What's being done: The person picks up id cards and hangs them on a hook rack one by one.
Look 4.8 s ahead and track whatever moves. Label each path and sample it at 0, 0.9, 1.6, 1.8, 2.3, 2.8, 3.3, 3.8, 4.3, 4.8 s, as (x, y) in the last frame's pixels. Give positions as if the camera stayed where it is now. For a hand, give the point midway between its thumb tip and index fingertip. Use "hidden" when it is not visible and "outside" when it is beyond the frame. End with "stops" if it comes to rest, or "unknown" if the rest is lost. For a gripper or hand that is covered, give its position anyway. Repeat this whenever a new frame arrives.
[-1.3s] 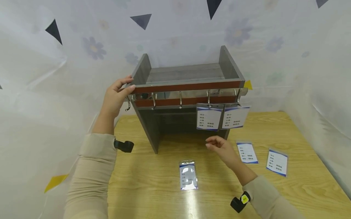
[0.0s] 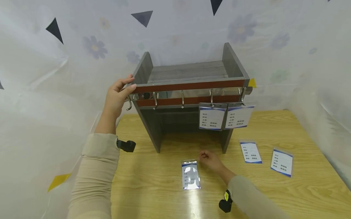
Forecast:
white and blue ID card in clear sleeve: (190, 175) (190, 175) (190, 177) (190, 177) (189, 178) (189, 175) (188, 174) (189, 172) (189, 168) (188, 165)
right hand: (200, 157) (195, 160) (194, 166) (195, 167) (196, 169) (196, 166) (195, 162) (194, 158) (191, 155) (191, 151)

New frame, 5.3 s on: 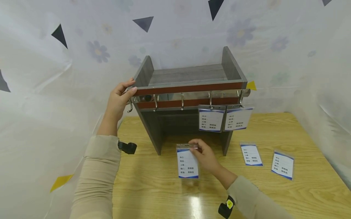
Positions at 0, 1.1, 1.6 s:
white and blue ID card in clear sleeve: (188, 162) (185, 148) hidden
right hand: (191, 147) (191, 132) unknown

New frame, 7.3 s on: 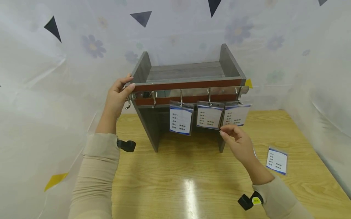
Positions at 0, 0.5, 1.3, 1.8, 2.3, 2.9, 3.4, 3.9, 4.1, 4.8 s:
right hand: (223, 132) (232, 135) (246, 139) (255, 141) (252, 144) (252, 148) (252, 151) (250, 153) (249, 153) (254, 154)

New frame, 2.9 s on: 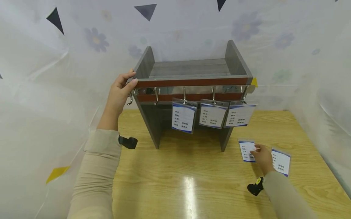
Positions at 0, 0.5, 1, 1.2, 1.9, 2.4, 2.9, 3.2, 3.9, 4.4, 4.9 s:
white and blue ID card in clear sleeve: (248, 151) (249, 151) (247, 152) (247, 153) (247, 155) (248, 159) (247, 162) (246, 157) (247, 149) (252, 144) (258, 140)
right hand: (255, 149) (254, 151) (253, 154) (252, 154) (256, 154) (258, 156) (257, 156) (257, 150) (259, 141) (265, 138) (275, 134)

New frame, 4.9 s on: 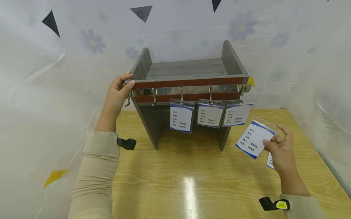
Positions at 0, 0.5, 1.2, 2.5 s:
white and blue ID card in clear sleeve: (256, 139) (260, 137) (243, 139) hidden
right hand: (272, 132) (282, 130) (264, 126) unknown

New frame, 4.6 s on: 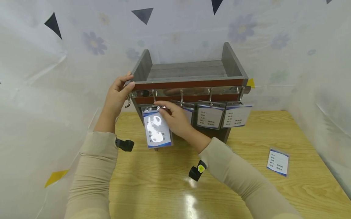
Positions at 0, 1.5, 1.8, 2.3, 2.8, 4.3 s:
white and blue ID card in clear sleeve: (157, 127) (156, 124) (157, 123) (156, 119) (158, 116) (158, 115)

